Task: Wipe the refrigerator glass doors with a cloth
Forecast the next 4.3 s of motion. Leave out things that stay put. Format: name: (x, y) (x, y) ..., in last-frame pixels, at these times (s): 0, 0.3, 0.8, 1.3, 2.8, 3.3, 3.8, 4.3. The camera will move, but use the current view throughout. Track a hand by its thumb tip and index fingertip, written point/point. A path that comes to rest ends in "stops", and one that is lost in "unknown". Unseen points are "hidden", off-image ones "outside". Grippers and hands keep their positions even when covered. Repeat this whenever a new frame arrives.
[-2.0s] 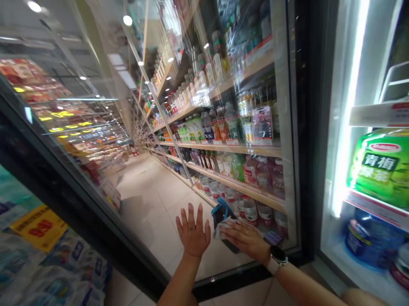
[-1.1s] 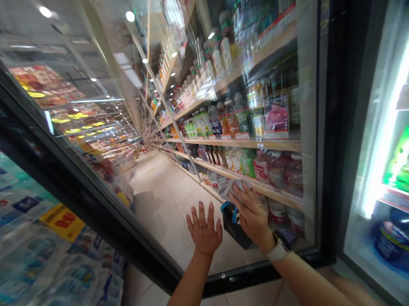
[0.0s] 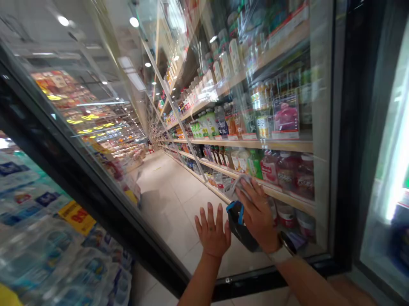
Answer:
grey-white cleaning cloth: (240, 185) (236, 198) (243, 231) (255, 179) (279, 166) (254, 208) (243, 211) (240, 186)
right hand: (245, 203)/(234, 191) (246, 212)/(230, 204) (255, 244)/(241, 238) (262, 198)/(249, 183) (281, 188)/(272, 171) (267, 220)/(251, 214) (254, 223)/(240, 217) (250, 205)/(235, 192)

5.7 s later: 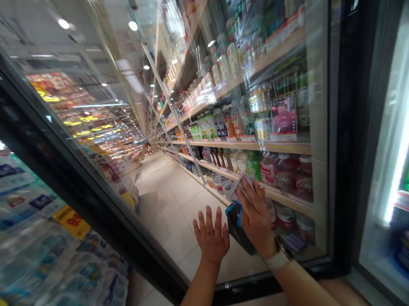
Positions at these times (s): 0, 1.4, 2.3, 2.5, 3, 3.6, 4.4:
grey-white cleaning cloth: (238, 187) (244, 188) (240, 229) (237, 209) (247, 184) (242, 233) (246, 186)
right hand: (246, 203)/(237, 189) (252, 205)/(240, 191) (251, 241)/(236, 234) (248, 222)/(231, 213) (254, 204)/(246, 187) (254, 245)/(239, 239) (249, 204)/(241, 188)

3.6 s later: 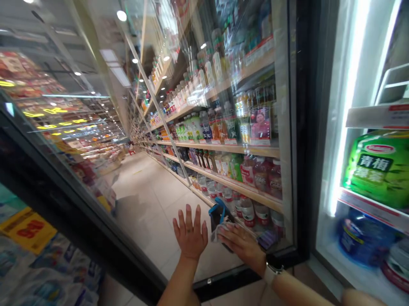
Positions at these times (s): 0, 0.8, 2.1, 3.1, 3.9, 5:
grey-white cleaning cloth: (222, 232) (224, 187) (212, 195) (223, 233) (227, 189) (225, 188)
left hand: (201, 220)/(199, 210) (201, 223)/(199, 212) (201, 225)/(199, 213) (202, 222)/(199, 212) (203, 229)/(200, 216) (202, 225)/(198, 213)
right hand: (232, 242)/(219, 238) (227, 203)/(219, 188) (224, 210)/(210, 195) (231, 242)/(217, 238) (232, 207)/(222, 193) (233, 204)/(220, 190)

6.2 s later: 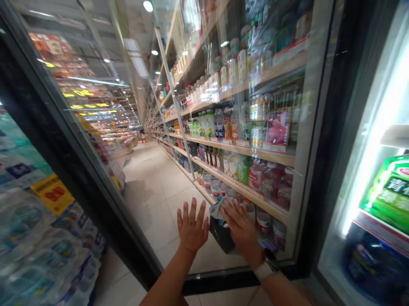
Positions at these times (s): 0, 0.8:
right hand: (234, 220)/(219, 209) (236, 228)/(221, 220)

